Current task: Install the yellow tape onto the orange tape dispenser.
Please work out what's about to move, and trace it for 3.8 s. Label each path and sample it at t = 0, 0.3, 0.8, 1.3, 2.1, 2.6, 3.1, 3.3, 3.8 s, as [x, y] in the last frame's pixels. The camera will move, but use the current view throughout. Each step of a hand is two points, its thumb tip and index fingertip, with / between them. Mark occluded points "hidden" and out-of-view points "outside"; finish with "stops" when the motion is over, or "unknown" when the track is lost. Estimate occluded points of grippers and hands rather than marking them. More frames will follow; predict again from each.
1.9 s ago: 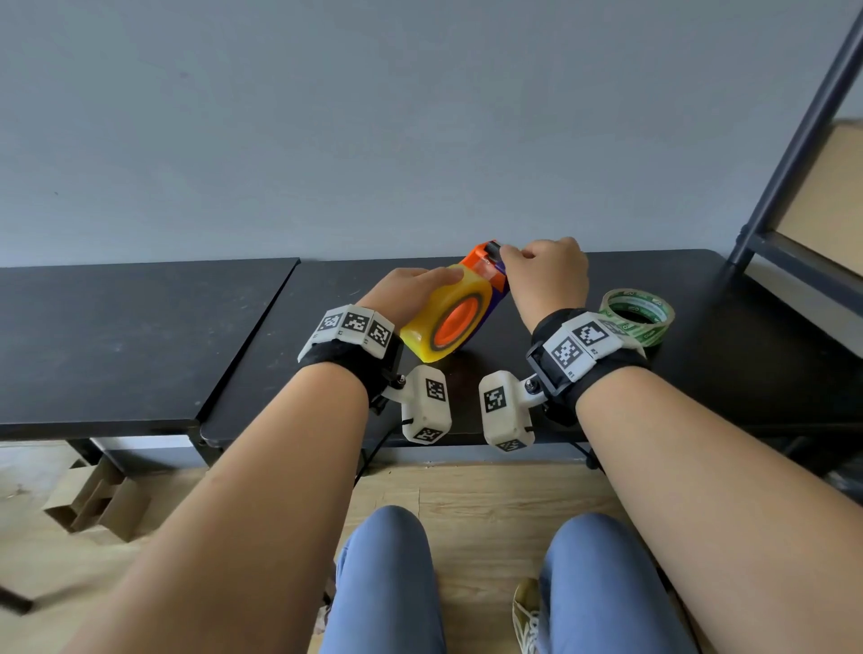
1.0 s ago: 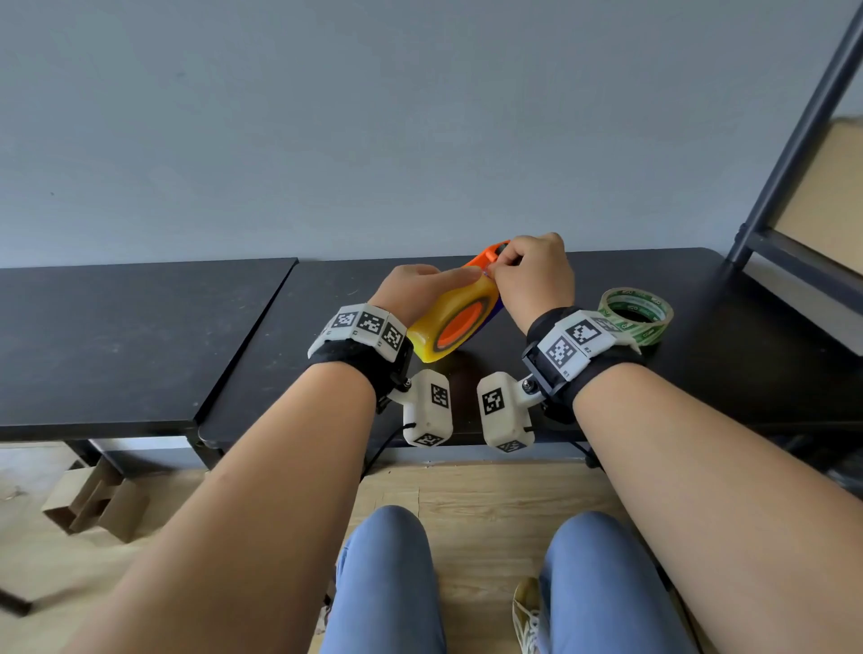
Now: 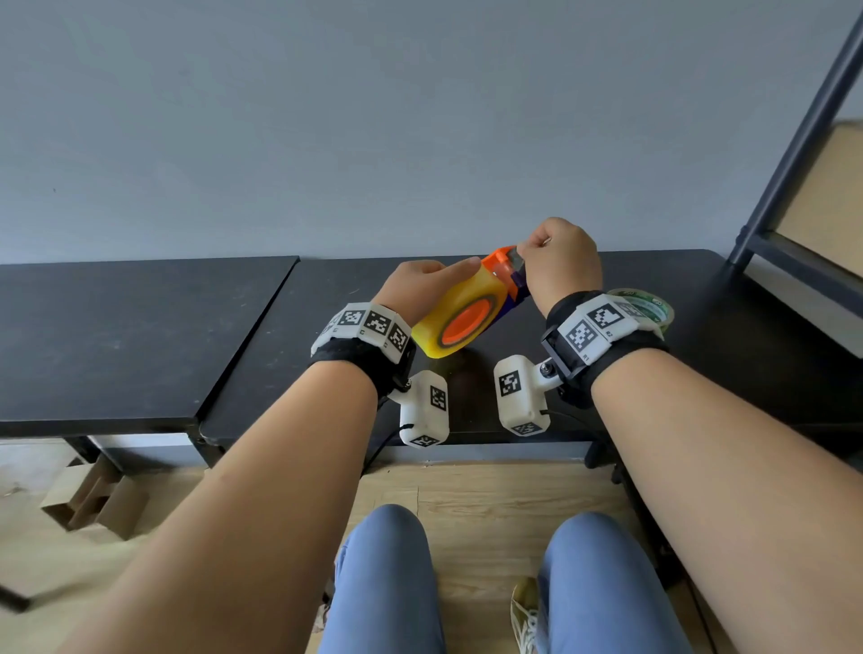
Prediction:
left hand: [476, 254]/[465, 278] [462, 253]/[457, 264] [474, 303]/[461, 268] [482, 298]/[460, 265] [474, 305]/[458, 269] [472, 288]/[465, 239] [511, 267]/[511, 243] [500, 260]/[511, 241] [492, 253]/[484, 239]
right hand: [534, 239]/[531, 250] [546, 231]/[541, 244] [544, 230]/[538, 235] [565, 225]/[553, 232] [520, 268]/[507, 266] [507, 264]/[501, 274] [513, 261]/[508, 261] [508, 261]/[497, 268] [497, 260]/[493, 261]

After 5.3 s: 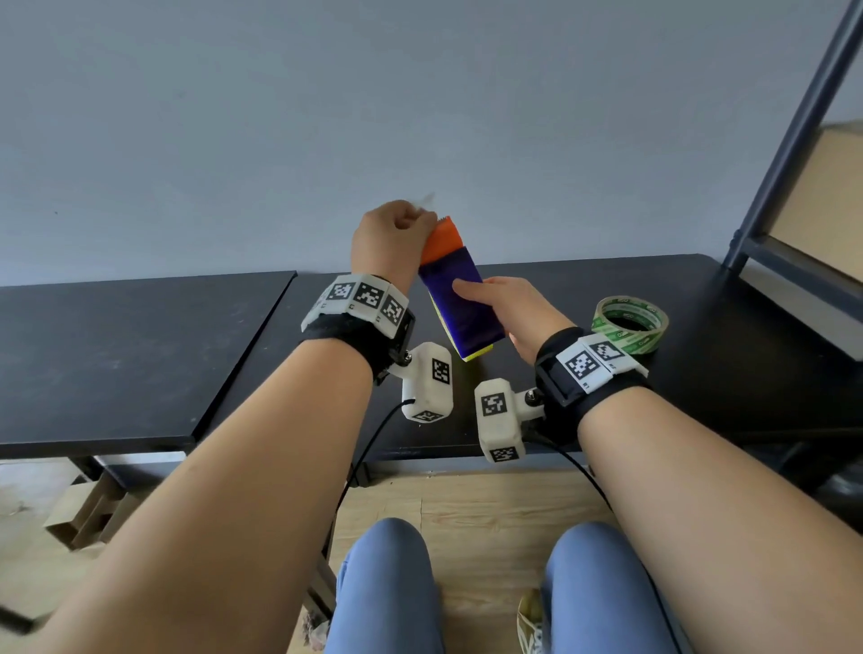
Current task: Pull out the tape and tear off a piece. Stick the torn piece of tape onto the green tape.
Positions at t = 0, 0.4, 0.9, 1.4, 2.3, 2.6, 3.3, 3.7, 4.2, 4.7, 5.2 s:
orange and blue tape dispenser: [456, 286] [449, 283] [440, 292] [446, 291] [451, 279] [450, 300] [458, 320] stops
yellow tape roll: [471, 341] [494, 341] [491, 349] [490, 351] hidden hidden [493, 329] stops
piece of clear tape: [425, 204] [398, 207] [390, 223] [407, 231] [391, 250] [372, 277] [412, 280] [480, 285] [558, 303] [626, 310] [630, 323]
left hand: [429, 212]/[427, 233] [403, 217]/[401, 239] [387, 231]/[389, 222] [405, 223]/[408, 223] [383, 236]/[395, 245] [366, 250]/[378, 269] [400, 260]/[415, 274] [466, 262]/[483, 278] [551, 278]/[554, 306] [580, 293]/[589, 289] [598, 326]/[623, 321]
right hand: [450, 287]/[453, 297] [446, 275]/[459, 290] [442, 281]/[456, 299] [445, 278]/[462, 302] [451, 277]/[470, 286] [452, 301]/[473, 297] [462, 278]/[452, 283] [487, 294]/[483, 294] [571, 298]/[589, 309] [633, 303]/[636, 315] [641, 325]/[641, 327]

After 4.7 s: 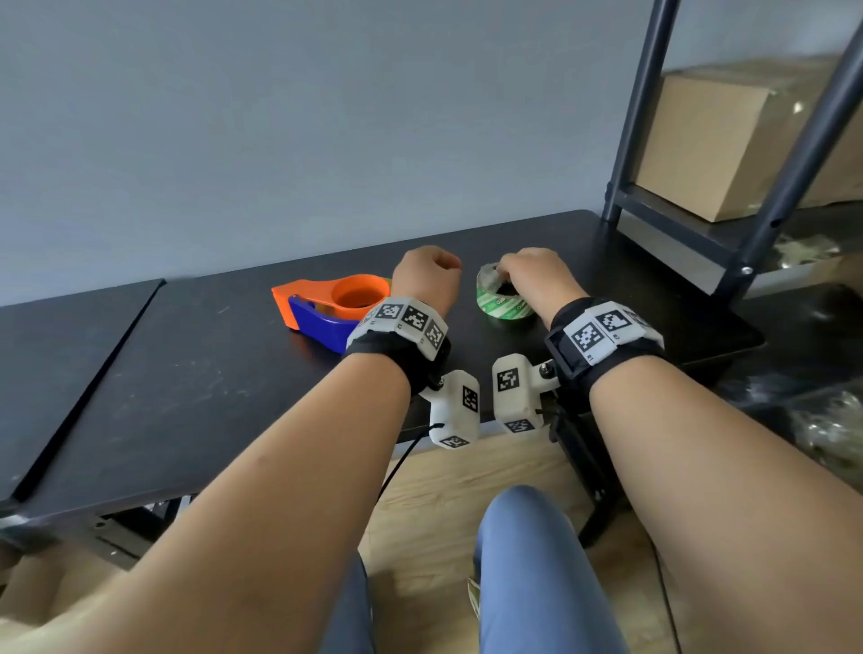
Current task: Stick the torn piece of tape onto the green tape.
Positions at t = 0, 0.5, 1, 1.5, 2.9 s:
orange and blue tape dispenser: [332, 309] [332, 309] [332, 309] [332, 309] [288, 288]
yellow tape roll: [378, 315] [378, 315] [378, 315] [378, 315] [332, 312]
piece of clear tape: [494, 278] [507, 289] [497, 300] [489, 300] hidden
green tape roll: [506, 293] [511, 290] [497, 292] [490, 290] [398, 284]
left hand: [451, 265]/[462, 260] [478, 296]/[504, 288] [484, 289]/[486, 294] [471, 288]/[475, 280] [316, 318]/[330, 311]
right hand: [500, 269]/[502, 281] [514, 290]/[518, 291] [499, 293]/[526, 286] [501, 292]/[487, 297] [400, 306]/[398, 288]

